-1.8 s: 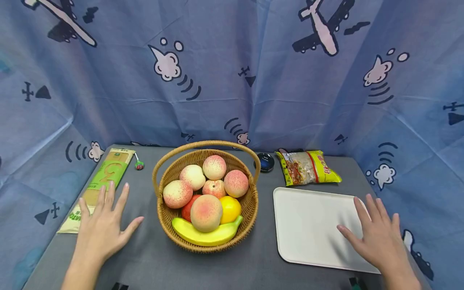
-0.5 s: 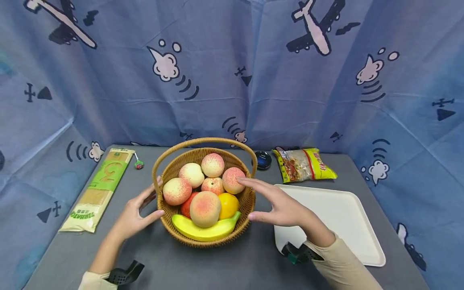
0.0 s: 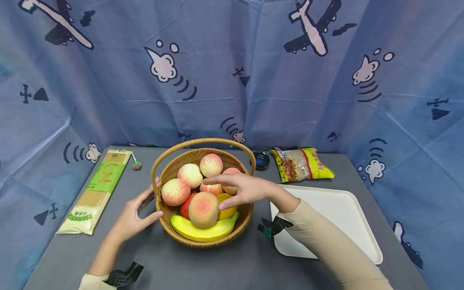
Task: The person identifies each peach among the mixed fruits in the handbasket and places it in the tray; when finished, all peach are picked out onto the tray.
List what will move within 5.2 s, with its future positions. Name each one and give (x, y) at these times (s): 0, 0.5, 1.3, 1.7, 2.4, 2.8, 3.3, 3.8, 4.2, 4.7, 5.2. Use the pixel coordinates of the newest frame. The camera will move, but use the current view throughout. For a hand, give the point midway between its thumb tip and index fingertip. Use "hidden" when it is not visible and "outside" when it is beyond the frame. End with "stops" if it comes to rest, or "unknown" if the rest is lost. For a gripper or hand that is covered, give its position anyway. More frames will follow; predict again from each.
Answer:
yellow-pink peach: (204, 209) (203, 209) (203, 207) (212, 199) (254, 196) (284, 187) (292, 189) (288, 191) stops
right hand: (219, 194) (210, 200) (209, 204) (218, 197) (264, 191) (293, 183) (301, 186) (298, 187) stops

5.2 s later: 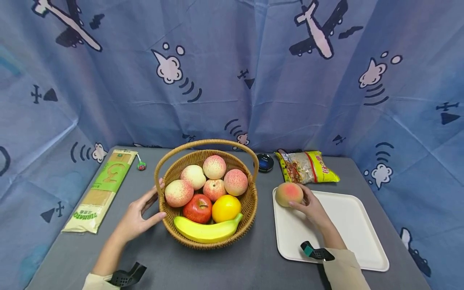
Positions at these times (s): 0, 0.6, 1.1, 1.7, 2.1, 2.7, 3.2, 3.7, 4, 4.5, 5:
right hand: (300, 191) (308, 192) (307, 191) (292, 191) (261, 188) (210, 176) (192, 177) (190, 187) (189, 191) stops

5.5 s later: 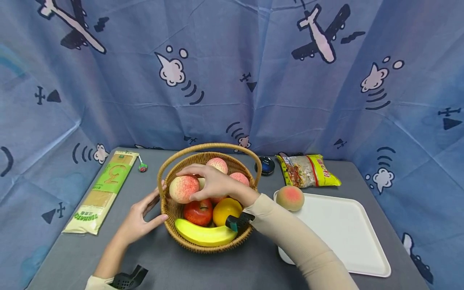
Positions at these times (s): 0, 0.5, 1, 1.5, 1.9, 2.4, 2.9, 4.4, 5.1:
red speckled peach: (184, 189) (192, 188) (209, 189) (251, 195) (291, 196) (321, 200) (323, 204) (320, 202) (320, 202)
right hand: (191, 187) (198, 184) (216, 184) (260, 192) (300, 192) (329, 196) (332, 196) (330, 194) (324, 186)

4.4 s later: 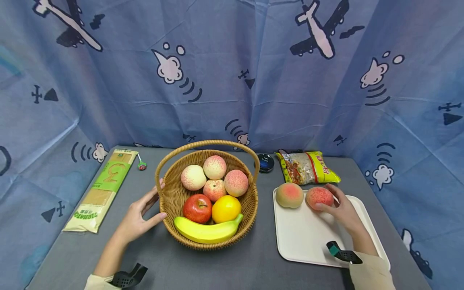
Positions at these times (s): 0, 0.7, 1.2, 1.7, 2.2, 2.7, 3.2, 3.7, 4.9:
right hand: (329, 191) (323, 183) (280, 191) (237, 183) (215, 162) (218, 158) (220, 160) (220, 161) (216, 165)

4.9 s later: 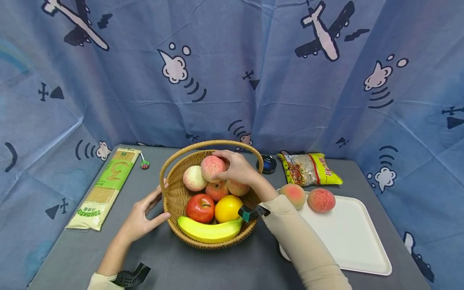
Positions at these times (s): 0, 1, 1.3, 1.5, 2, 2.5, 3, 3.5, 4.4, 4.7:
pink speckled peach: (214, 168) (235, 187) (261, 191) (282, 190) (333, 200) (356, 203) stops
right hand: (220, 165) (245, 186) (272, 190) (293, 191) (342, 199) (366, 201) (365, 201) (367, 203) (363, 194) (329, 192)

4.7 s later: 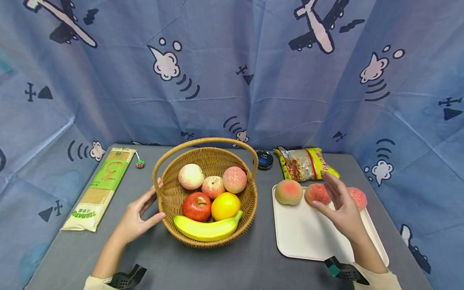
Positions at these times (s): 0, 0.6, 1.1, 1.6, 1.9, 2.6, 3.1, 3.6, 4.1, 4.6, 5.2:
cream and pink speckled peach: (191, 176) (191, 176) (191, 176) (191, 176) (191, 175) (191, 176) (187, 169) (211, 184) (257, 198) (287, 213) (292, 221)
right hand: (326, 188) (265, 186) (212, 174) (193, 170) (192, 172) (194, 174) (194, 166) (220, 182) (268, 197) (297, 211) (302, 217)

